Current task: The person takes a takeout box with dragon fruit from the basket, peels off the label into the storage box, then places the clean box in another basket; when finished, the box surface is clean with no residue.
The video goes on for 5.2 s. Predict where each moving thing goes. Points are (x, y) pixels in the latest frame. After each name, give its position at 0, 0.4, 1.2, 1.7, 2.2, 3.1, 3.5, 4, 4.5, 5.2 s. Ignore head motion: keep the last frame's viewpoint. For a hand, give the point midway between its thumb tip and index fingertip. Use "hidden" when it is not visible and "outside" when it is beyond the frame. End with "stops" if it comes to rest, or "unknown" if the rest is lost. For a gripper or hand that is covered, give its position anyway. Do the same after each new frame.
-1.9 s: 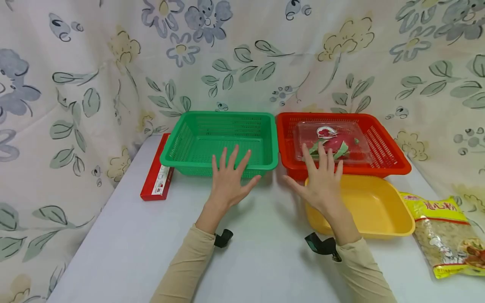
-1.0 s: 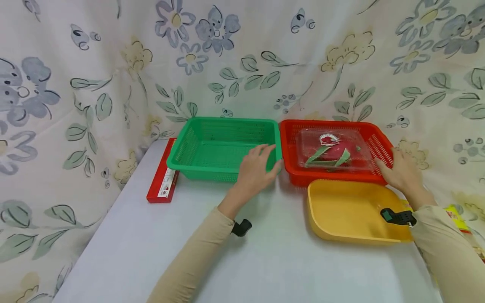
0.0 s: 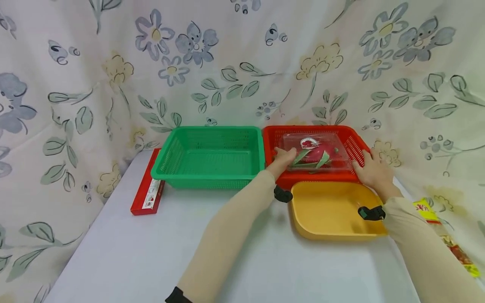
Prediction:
clear plastic box with dragon fruit: (315, 152) (316, 152) (319, 150) (315, 143) (321, 131) (277, 158) (255, 181) (232, 204) (228, 223) (233, 223)
red and white label sticker: (309, 143) (311, 142) (314, 140) (311, 134) (314, 116) (267, 145) (245, 168) (223, 190) (221, 208) (226, 209)
left hand: (286, 148) (295, 151) (300, 139) (298, 137) (292, 127) (238, 159) (213, 183) (189, 207) (187, 224) (195, 223)

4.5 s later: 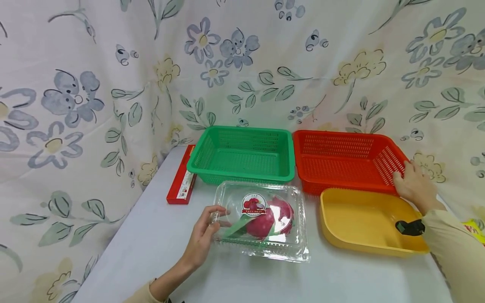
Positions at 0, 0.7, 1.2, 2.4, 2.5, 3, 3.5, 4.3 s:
clear plastic box with dragon fruit: (260, 220) (263, 221) (267, 219) (275, 219) stops
red and white label sticker: (254, 205) (258, 207) (260, 205) (266, 204) stops
left hand: (221, 217) (227, 217) (232, 215) (239, 210) (239, 210) (250, 205) (254, 209) (255, 210)
right hand: (406, 166) (404, 166) (404, 166) (405, 167) (405, 167) (405, 167) (405, 168) (382, 164)

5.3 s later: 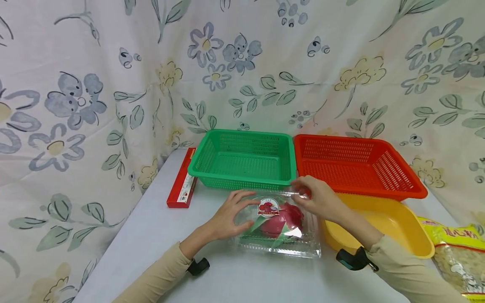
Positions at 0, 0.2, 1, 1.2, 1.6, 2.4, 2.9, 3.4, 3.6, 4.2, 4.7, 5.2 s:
red and white label sticker: (268, 208) (268, 208) (268, 208) (268, 208) (268, 208) (268, 208) (268, 209) (278, 209) (281, 206) (317, 190) (352, 193) (354, 203)
right hand: (293, 194) (279, 204) (271, 210) (271, 210) (274, 205) (274, 205) (276, 207) (285, 204) (290, 202) (325, 189) (363, 192) (362, 203)

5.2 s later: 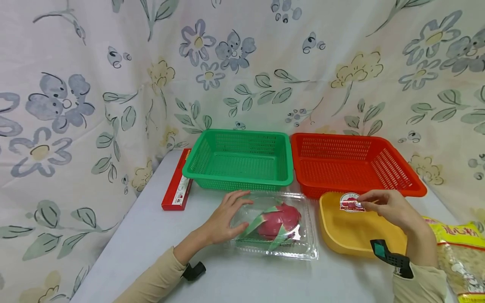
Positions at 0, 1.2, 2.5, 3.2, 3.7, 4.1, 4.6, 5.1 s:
red and white label sticker: (352, 203) (337, 210) (336, 213) (338, 215) stops
right hand: (360, 203) (344, 210) (342, 212) (343, 214) (344, 215) (343, 216) (349, 212) (338, 203)

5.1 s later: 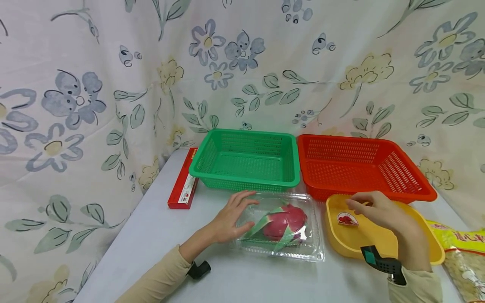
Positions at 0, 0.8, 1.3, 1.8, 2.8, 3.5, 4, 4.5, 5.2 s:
clear plastic box with dragon fruit: (281, 225) (281, 225) (279, 223) (278, 223) (273, 226) (270, 225) (269, 226) (267, 229) (261, 224)
left hand: (256, 214) (254, 214) (253, 214) (253, 214) (229, 185) (212, 172) (208, 172) stops
right hand: (346, 205) (311, 203) (303, 202) (301, 200) (297, 205) (293, 203) (287, 202) (286, 198) (281, 193)

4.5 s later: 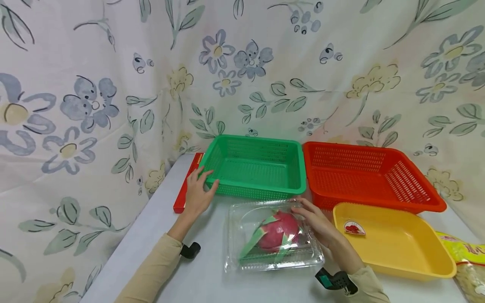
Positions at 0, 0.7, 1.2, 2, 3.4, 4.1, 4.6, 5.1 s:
clear plastic box with dragon fruit: (274, 235) (269, 230) (262, 210) (256, 158) (252, 161) (248, 164) stops
right hand: (293, 205) (288, 199) (286, 179) (285, 138) (277, 143) (273, 146) (276, 146) (273, 142)

